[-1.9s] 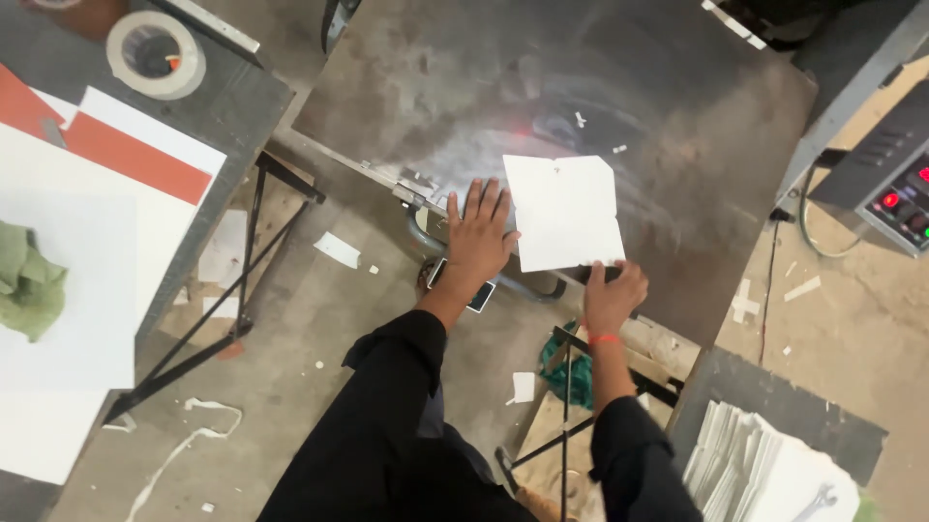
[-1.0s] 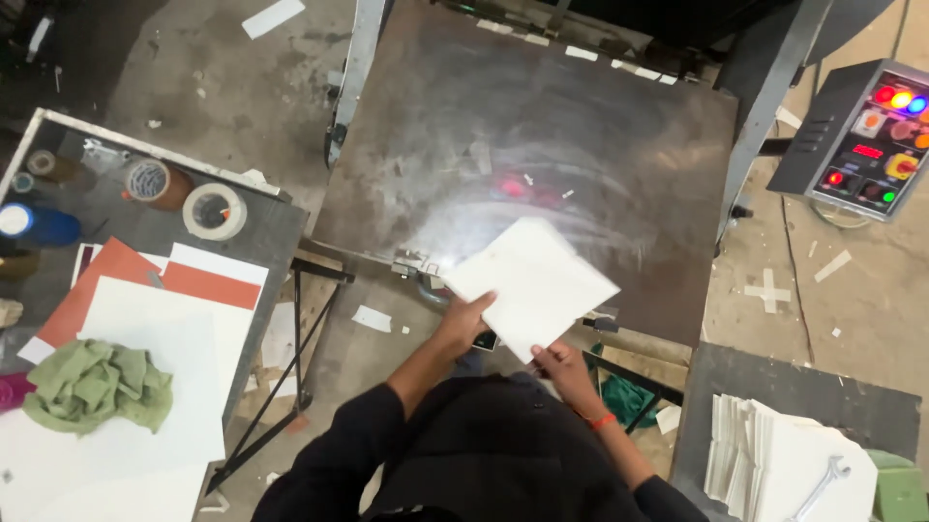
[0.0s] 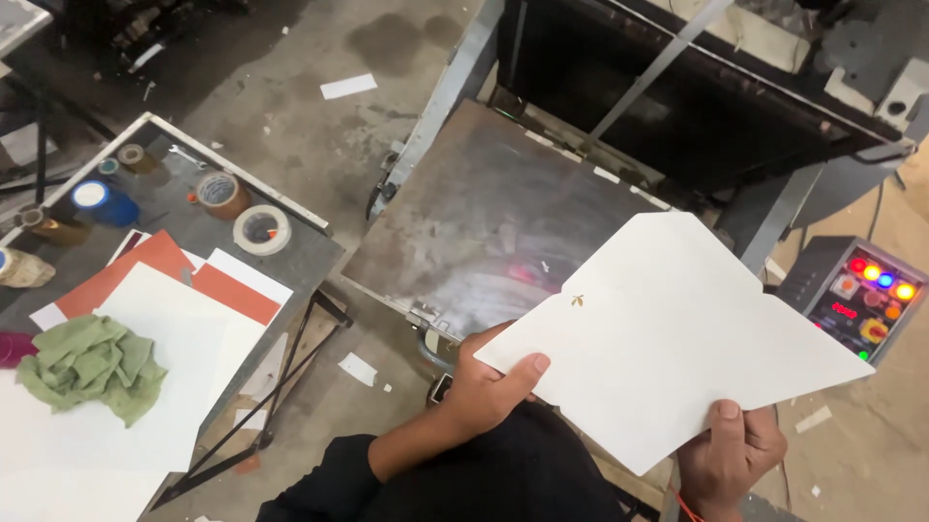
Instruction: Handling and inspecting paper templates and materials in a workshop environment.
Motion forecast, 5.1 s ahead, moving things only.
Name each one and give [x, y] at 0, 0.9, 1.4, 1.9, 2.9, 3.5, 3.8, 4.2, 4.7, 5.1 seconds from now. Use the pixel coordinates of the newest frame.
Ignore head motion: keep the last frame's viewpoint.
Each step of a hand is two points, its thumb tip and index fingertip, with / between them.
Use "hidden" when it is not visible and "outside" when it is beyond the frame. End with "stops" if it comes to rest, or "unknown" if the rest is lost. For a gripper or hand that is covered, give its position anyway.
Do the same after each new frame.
white envelope blank with gold emblem: [668, 336] [690, 354] [692, 351] [697, 353] [705, 353] [724, 350] [725, 351] [724, 351] [720, 345] [727, 352]
left hand: [540, 358]/[551, 345] [568, 365]/[576, 361] [568, 361]/[577, 350] [569, 359]/[581, 353] [577, 362]/[587, 351] [569, 341]/[580, 327] stops
right hand: [733, 402]/[704, 386] [751, 425]/[722, 404] [755, 423]/[723, 413] [756, 431]/[726, 439] [763, 428]/[728, 412] [777, 412]/[734, 437] [775, 411]/[735, 443] [771, 412]/[733, 445] [766, 408]/[728, 440] [775, 414]/[734, 437]

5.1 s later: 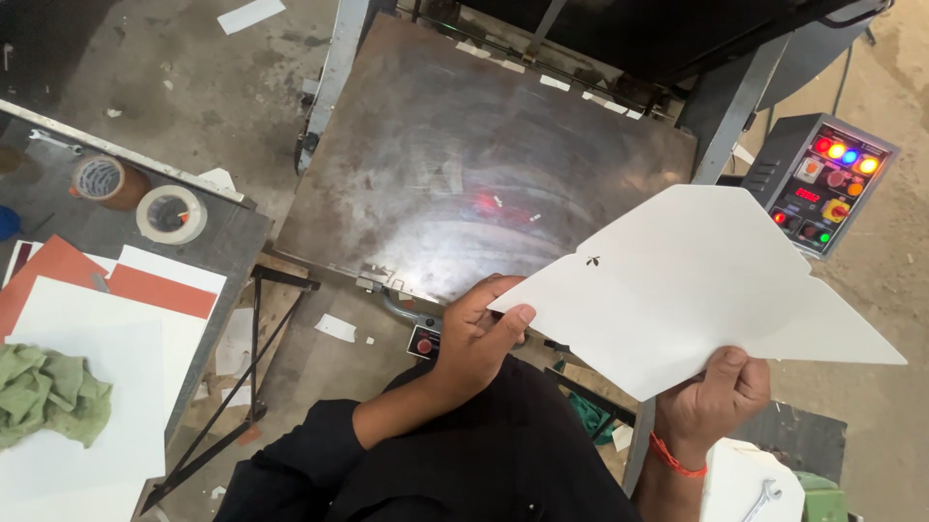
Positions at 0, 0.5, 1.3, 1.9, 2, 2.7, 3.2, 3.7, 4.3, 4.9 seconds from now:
white envelope blank with gold emblem: [690, 289] [592, 308] [723, 344] [721, 376] [722, 385] [728, 407] [790, 443] [900, 434] [912, 422] [896, 424]
cream envelope template with pencil lines: hidden outside outside outside outside outside outside [827, 508] [851, 521] outside
left hand: [528, 310]/[538, 289] [505, 298]/[507, 286] [664, 383]/[664, 373] [684, 409]/[681, 397] [689, 416]/[684, 405] [684, 424]/[683, 415] [713, 437]/[718, 413] [757, 456]/[764, 426] [763, 454]/[774, 428] [760, 455]/[772, 428]
right hand: [745, 341]/[706, 370] [661, 377]/[648, 389] [756, 512]/[730, 500] outside outside outside outside outside outside outside

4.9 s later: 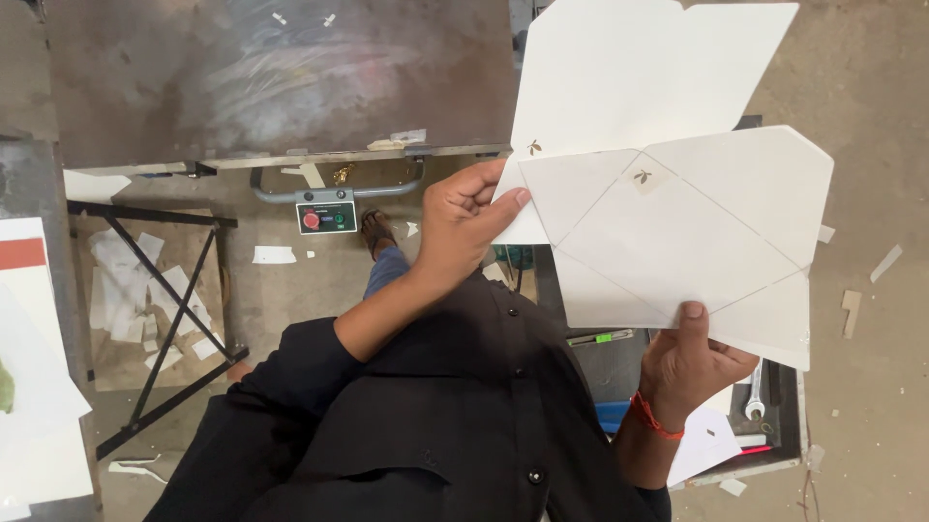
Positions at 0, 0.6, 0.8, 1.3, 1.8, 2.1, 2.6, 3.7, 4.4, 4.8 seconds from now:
white envelope blank with gold emblem: [636, 90] [599, 105] [616, 100] [636, 111] [667, 151] [689, 170] [644, 190] [691, 127] [645, 185] [636, 185]
cream envelope template with pencil lines: [679, 235] [673, 240] [676, 238] [704, 252] [823, 375] [833, 392] [825, 381] [807, 363] [820, 346] [824, 336]
left hand: [522, 195]/[529, 162] [509, 192]/[508, 146] [510, 195]/[510, 151] [524, 199]/[526, 156] [545, 213]/[546, 170] [567, 221]/[571, 180] [562, 227]/[567, 170] [544, 257]/[527, 168] [508, 211]/[510, 168] [507, 212]/[510, 170]
right hand: [697, 300]/[705, 294] [710, 296]/[718, 279] [711, 295]/[723, 274] [744, 301]/[761, 264] [796, 335]/[790, 337] [798, 343]/[795, 347] [793, 341]/[788, 342] [771, 334]/[762, 330] [771, 320]/[767, 320] [770, 329]/[767, 325]

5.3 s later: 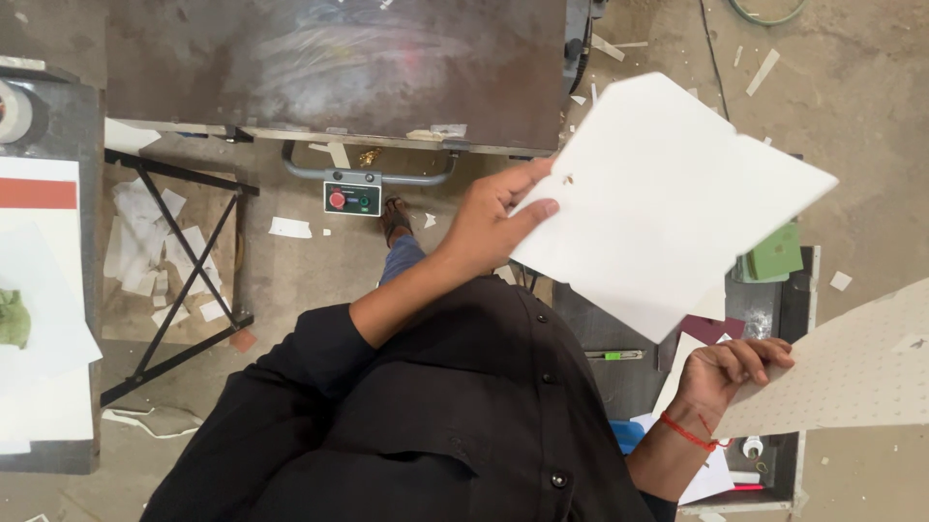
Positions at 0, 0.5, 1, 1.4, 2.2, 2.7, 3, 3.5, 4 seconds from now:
white envelope blank with gold emblem: [663, 200] [625, 277] [668, 383] [750, 349] [750, 349] [750, 349] [750, 349] hidden hidden
cream envelope template with pencil lines: [845, 370] [879, 494] outside [692, 400] [686, 389] [686, 389] [686, 389] hidden hidden
left hand: [550, 204]/[558, 161] [570, 249]/[588, 227] [614, 354]/[640, 331] [488, 274]/[492, 274] [370, 319]/[371, 325] [353, 299]/[357, 298] [320, 360]/[323, 356] [255, 347]/[264, 351] [174, 390]/[183, 385]
right hand: [789, 360]/[786, 356] [822, 471]/[830, 463] outside [680, 435]/[673, 426] [612, 390]/[608, 390] [511, 285]/[496, 284] [464, 249]/[460, 247] [338, 265]/[341, 271] [304, 244]/[313, 248]

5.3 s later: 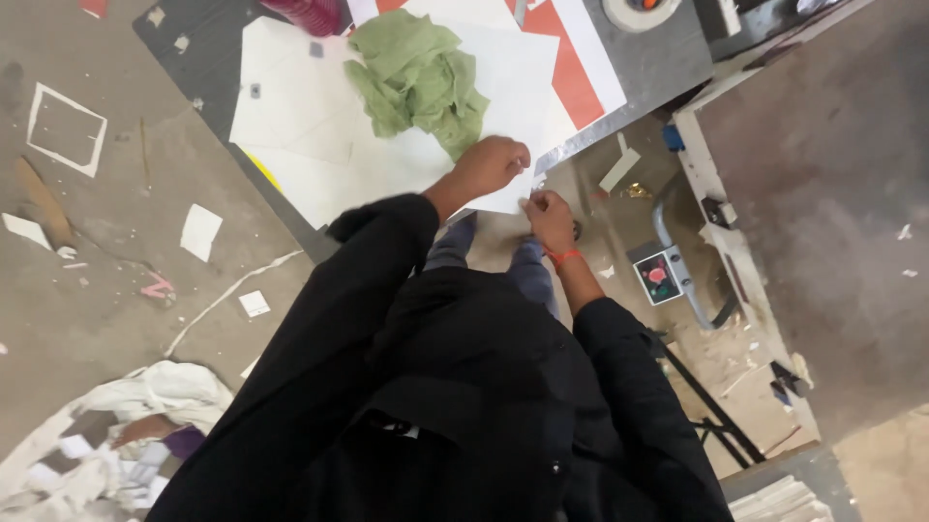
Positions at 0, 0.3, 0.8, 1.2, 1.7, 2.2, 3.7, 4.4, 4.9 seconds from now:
small torn white paper scrap: hidden hidden hidden hidden [520, 192] [572, 310] outside outside outside
thin white paper sheet: [501, 109] [516, 98] [523, 99] [524, 103] [516, 111] [478, 117] hidden hidden hidden
left hand: [521, 171]/[523, 165] [538, 179]/[534, 162] [545, 170]/[541, 155] [541, 166]/[542, 155] [520, 182]/[533, 160] [519, 217]/[520, 189] outside outside outside
right hand: [524, 201]/[528, 203] [528, 191]/[535, 209] [535, 188]/[542, 196] [535, 193]/[538, 197] [528, 181]/[532, 200] [585, 303]/[592, 302] outside outside outside

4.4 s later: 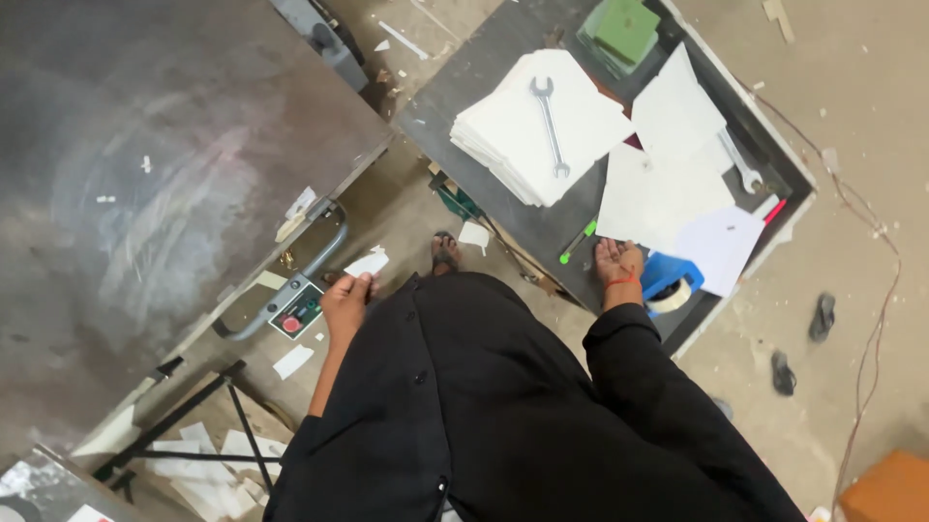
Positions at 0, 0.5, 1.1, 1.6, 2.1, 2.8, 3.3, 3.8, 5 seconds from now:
cream envelope template with pencil lines: [656, 196] [670, 183] [720, 179] [237, 219] [220, 228] [204, 224] [173, 244] [178, 243] [180, 235]
small torn white paper scrap: [367, 262] [356, 292] [314, 295] [200, 346] [184, 324] [172, 309] [161, 310] [180, 288] [178, 270]
left hand: [361, 277]/[368, 277] [347, 298]/[350, 294] [304, 301]/[304, 296] [190, 352]/[197, 346] [173, 335]/[178, 329] [164, 318]/[167, 316] [154, 321]/[155, 320] [179, 293]/[186, 291] [169, 280]/[178, 279]
right hand: [631, 241]/[618, 242] [647, 217]/[635, 221] [638, 179]/[637, 176] [272, 242]/[268, 235] [252, 251]/[249, 249] [229, 233]/[228, 233] [204, 284]/[209, 284] [208, 252]/[212, 259] [210, 225]/[211, 228]

